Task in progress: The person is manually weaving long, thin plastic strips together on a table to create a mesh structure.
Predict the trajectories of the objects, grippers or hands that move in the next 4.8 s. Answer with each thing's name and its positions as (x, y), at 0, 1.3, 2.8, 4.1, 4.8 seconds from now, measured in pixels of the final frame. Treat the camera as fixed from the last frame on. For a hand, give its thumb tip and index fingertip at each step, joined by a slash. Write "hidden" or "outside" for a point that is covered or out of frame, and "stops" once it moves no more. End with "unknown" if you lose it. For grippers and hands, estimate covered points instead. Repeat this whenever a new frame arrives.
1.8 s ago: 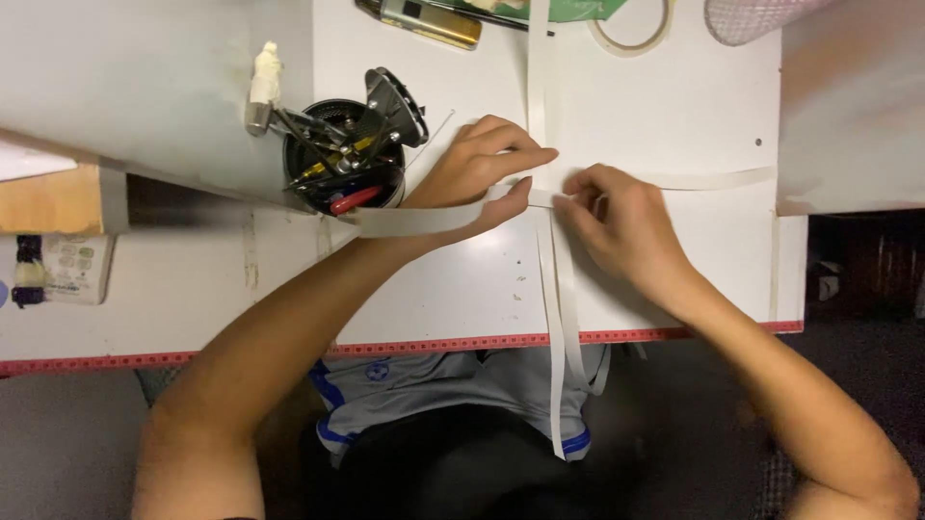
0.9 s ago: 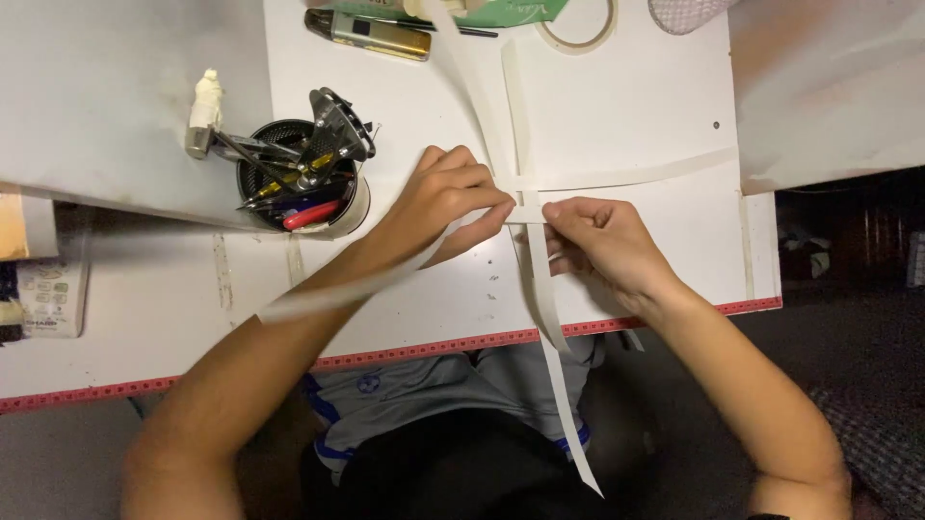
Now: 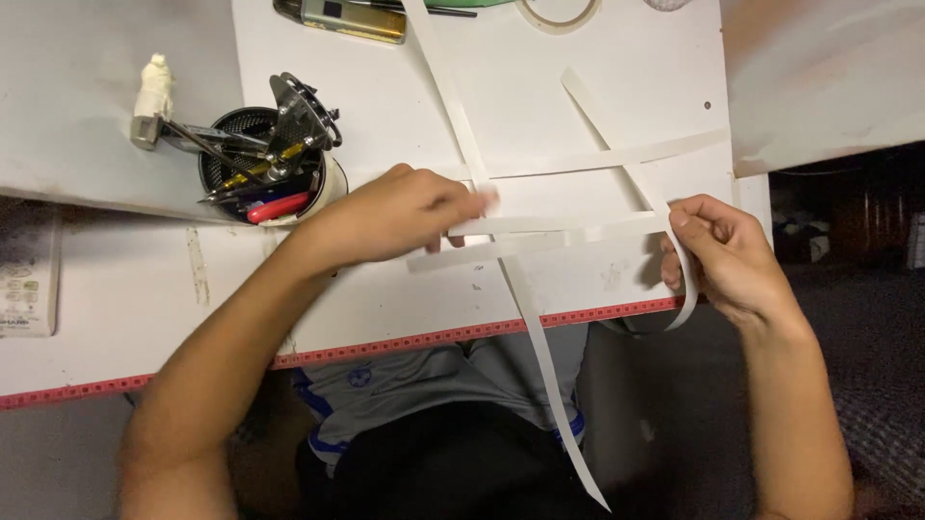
long white plastic strip: (502, 253) (497, 268) (490, 274) (487, 289) (491, 291)
folded white plastic strip: (542, 235) (508, 230) (517, 212) (558, 233) (510, 221)
white plastic strip: (650, 195) (632, 183) (653, 179) hidden hidden
left hand: (494, 200)/(458, 249) (481, 200)/(507, 230) (492, 224)/(510, 223) (421, 233)/(449, 240) (316, 258)/(395, 220)
right hand: (672, 215)/(670, 229) (527, 238)/(544, 255) (532, 215)/(552, 232) (702, 230)/(697, 221) (655, 208)/(648, 224)

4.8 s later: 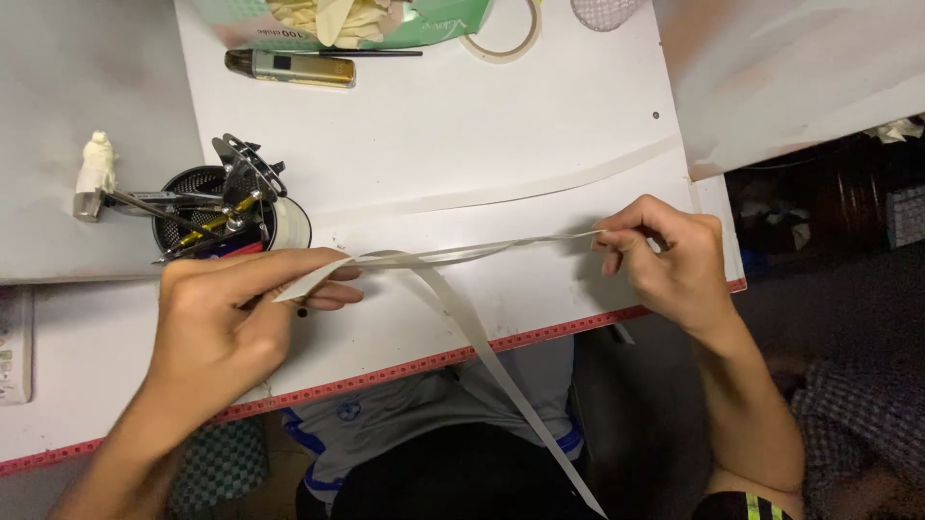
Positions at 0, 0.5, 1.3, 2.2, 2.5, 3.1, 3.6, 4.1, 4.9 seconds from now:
long white plastic strip: (462, 318) (455, 314) (452, 343) (442, 344) (440, 351) (429, 361) (368, 417) stops
folded white plastic strip: (462, 253) (430, 261) (432, 297) (421, 311) (393, 324) (283, 394) (163, 339) (206, 336) (169, 351)
left hand: (269, 309)/(345, 264) (259, 295)/(292, 287) (280, 315)/(303, 306) (297, 342)/(298, 344) (252, 349)/(261, 364) (150, 481)/(148, 399) outside/(28, 375) (57, 385)/(53, 347) (251, 371)/(242, 378)
right hand: (607, 225)/(602, 240) (581, 267)/(609, 285) (564, 298)/(557, 310) (596, 247)/(588, 279) (574, 254)/(583, 292) (516, 237)/(531, 231) (559, 186)/(551, 185) (553, 207)/(553, 190) (544, 202)/(544, 185)

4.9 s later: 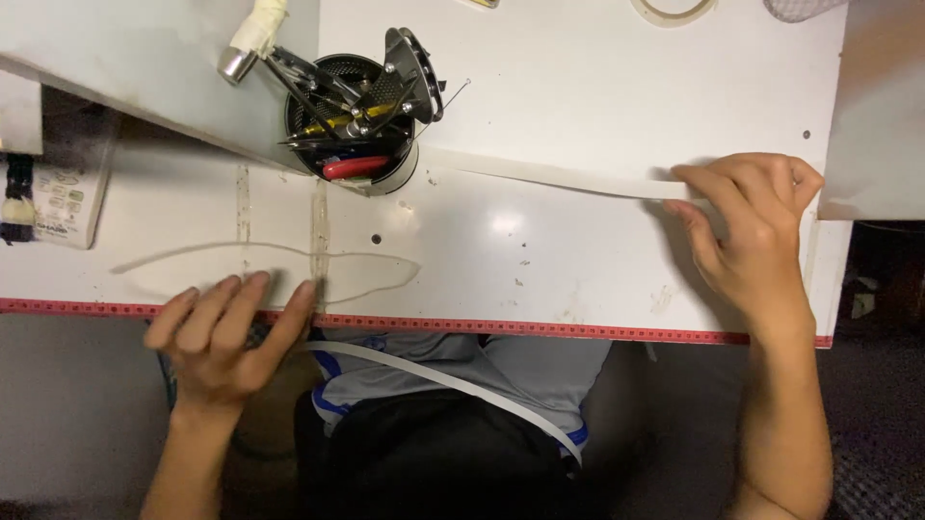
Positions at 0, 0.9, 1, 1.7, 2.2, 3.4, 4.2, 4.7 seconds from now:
long white plastic strip: (451, 381) (445, 380) (476, 402) (892, 188) (882, 59) outside outside (922, 181)
left hand: (314, 279)/(309, 285) (412, 267)/(392, 233) (422, 288)/(404, 241) (541, 148)/(579, 120) (573, 168)/(605, 132) (552, 137)/(577, 133) (575, 165)/(599, 153) (573, 199)/(591, 176)
right hand: (669, 192)/(676, 174) (445, 391)/(443, 386) (481, 415)/(478, 405) (882, 209)/(890, 97) outside (615, 118)/(631, 122) (571, 154)/(579, 158) (593, 158)/(585, 168)

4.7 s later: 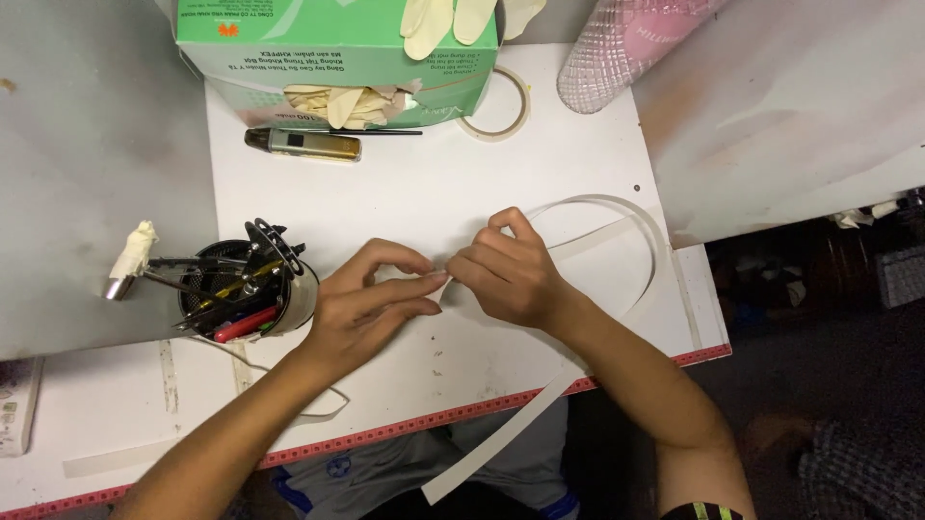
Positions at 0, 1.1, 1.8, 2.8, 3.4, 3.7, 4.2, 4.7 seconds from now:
left hand: (437, 301)/(442, 282) (424, 279)/(422, 285) (434, 294)/(429, 305) (428, 279)/(433, 297) (435, 288)/(432, 307) (432, 289)/(438, 299) (433, 288)/(434, 295) (433, 293)/(437, 291)
right hand: (448, 264)/(448, 271) (422, 284)/(427, 283) (432, 280)/(434, 282) (467, 254)/(456, 277) (446, 264)/(455, 286) (446, 266)/(455, 286) (436, 272)/(449, 288) (433, 277)/(447, 292)

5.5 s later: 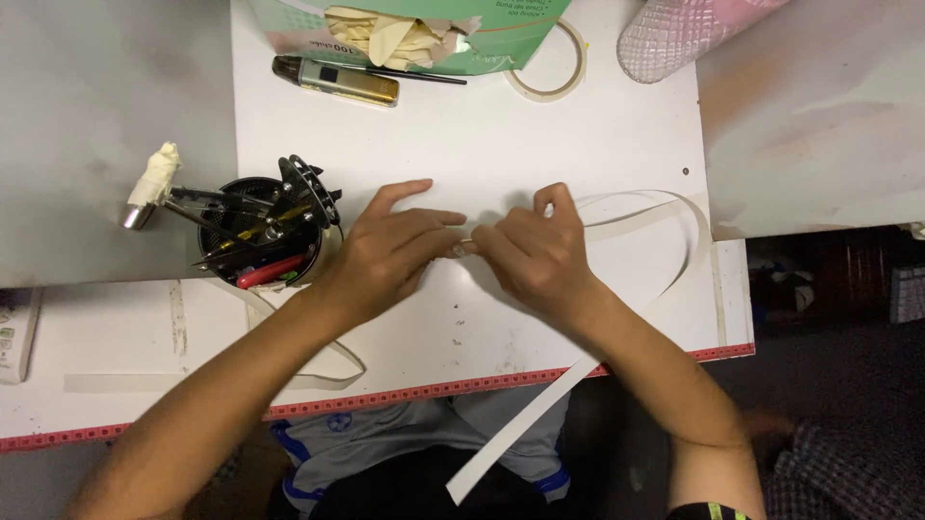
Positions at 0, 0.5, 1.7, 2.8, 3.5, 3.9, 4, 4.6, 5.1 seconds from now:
long white plastic strip: (699, 231) (704, 227) (696, 232) (696, 237) (693, 238) (694, 237) (691, 238) (703, 241) (709, 251)
left hand: (461, 243)/(465, 241) (463, 240)/(467, 217) (462, 250)/(475, 225) (455, 247)/(477, 226) (458, 240)/(472, 222) (455, 243)/(458, 237) (455, 245)/(457, 241) (448, 232)/(457, 247) (465, 246)/(465, 245)
right hand: (470, 227)/(479, 242) (489, 207)/(483, 216) (478, 234)/(475, 247) (474, 232)/(474, 240) (476, 235)/(473, 246) (474, 233)/(472, 244) (475, 236)/(473, 244) (469, 240)/(470, 249) (467, 243)/(471, 248)

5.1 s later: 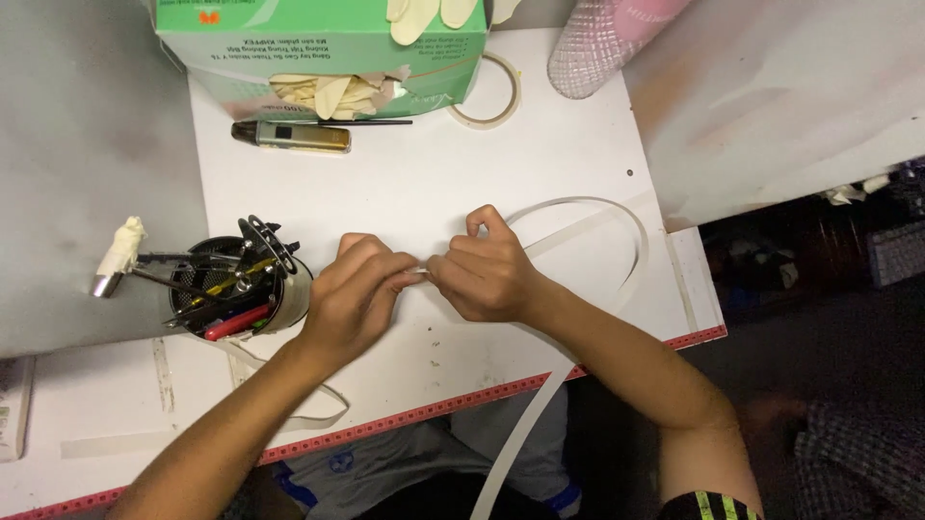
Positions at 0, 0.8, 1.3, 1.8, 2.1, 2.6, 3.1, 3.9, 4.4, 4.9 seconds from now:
long white plastic strip: (642, 243) (659, 249) (662, 239) (651, 231) (643, 219) (639, 203) (634, 202) (626, 212) (624, 221) (624, 222)
left hand: (420, 269)/(420, 269) (415, 267)/(420, 283) (417, 280)/(427, 268) (396, 265)/(417, 271) (389, 260)/(423, 268) (413, 250)/(431, 244) (408, 252)/(417, 241) (399, 254)/(417, 252) (387, 252)/(410, 266) (401, 256)/(418, 261)
right hand: (425, 266)/(430, 271) (430, 275)/(429, 278) (433, 258)/(448, 270) (422, 264)/(436, 275) (427, 262)/(434, 276) (448, 218)/(451, 240) (448, 220)/(444, 241) (429, 251)/(438, 267) (417, 266)/(428, 280) (416, 264)/(432, 280)

